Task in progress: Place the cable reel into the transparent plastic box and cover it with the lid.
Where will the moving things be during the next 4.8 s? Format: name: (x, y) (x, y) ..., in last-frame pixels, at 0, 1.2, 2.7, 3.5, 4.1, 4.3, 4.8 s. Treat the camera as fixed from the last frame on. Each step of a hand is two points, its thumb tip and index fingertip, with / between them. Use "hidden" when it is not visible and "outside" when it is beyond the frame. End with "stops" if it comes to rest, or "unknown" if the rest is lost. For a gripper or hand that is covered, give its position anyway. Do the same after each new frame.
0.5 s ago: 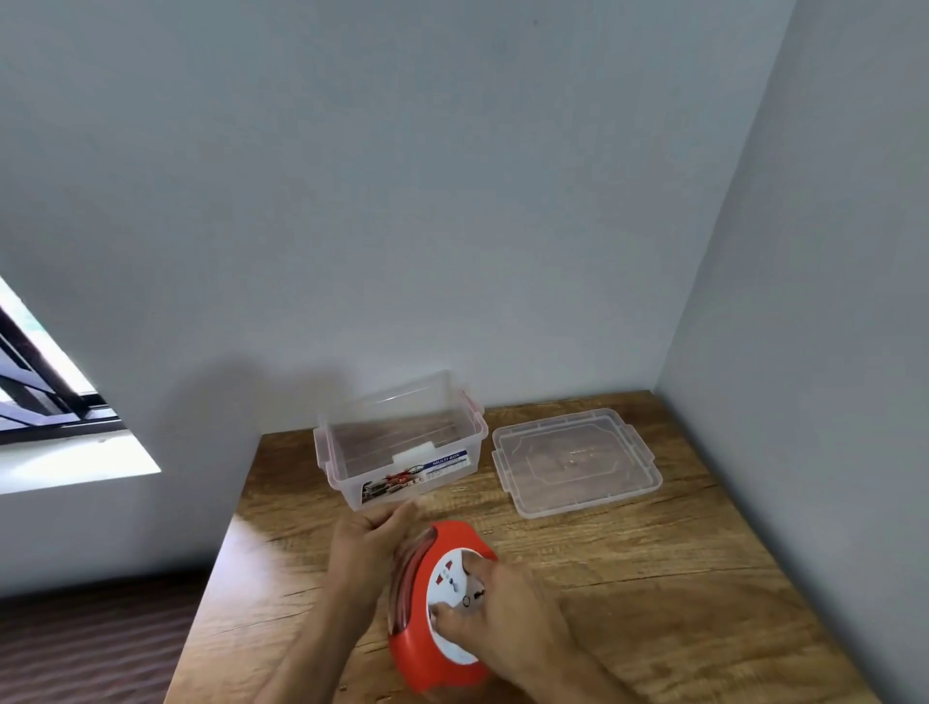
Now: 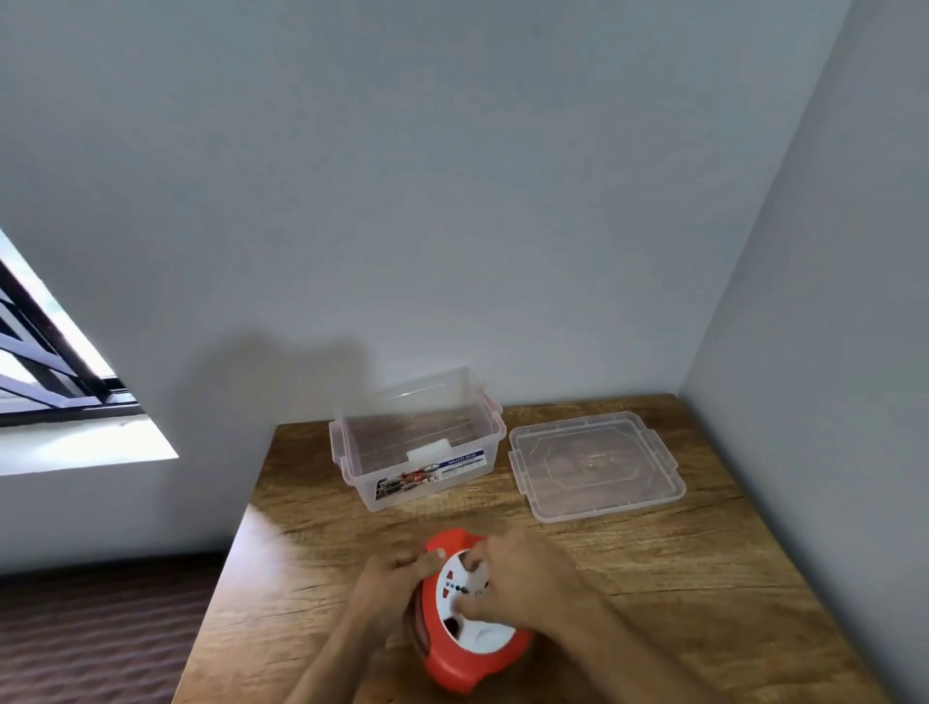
red and white cable reel: (469, 608) (462, 633) (434, 488) stops
transparent plastic box: (418, 440) (445, 494) stops
transparent plastic lid: (595, 464) (595, 464) (595, 464) (598, 456) (511, 329) (459, 420) (445, 464)
left hand: (444, 558)/(441, 581) (444, 628)/(435, 613) (409, 461)/(400, 433) (398, 461)/(407, 438) (361, 429)/(370, 421) (355, 415)/(377, 440) (369, 480)/(348, 460)
right hand: (450, 592)/(465, 561) (471, 528)/(474, 498) (463, 486)/(470, 469) (523, 503)/(527, 497) (557, 364)/(567, 376) (535, 437)/(540, 433) (520, 474)/(536, 473)

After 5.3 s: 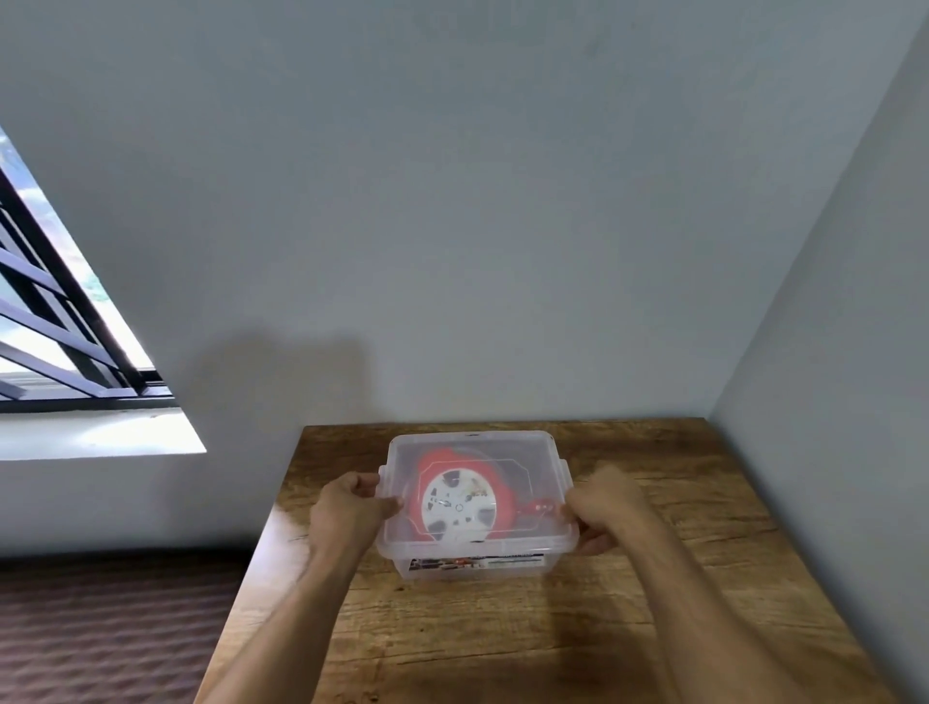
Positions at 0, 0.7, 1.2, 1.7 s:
left hand: (401, 502)/(381, 484) (391, 508)/(391, 501) (389, 504)/(397, 513) (386, 338)/(348, 302)
right hand: (564, 516)/(569, 519) (567, 526)/(555, 515) (522, 506)/(558, 499) (549, 412)/(559, 357)

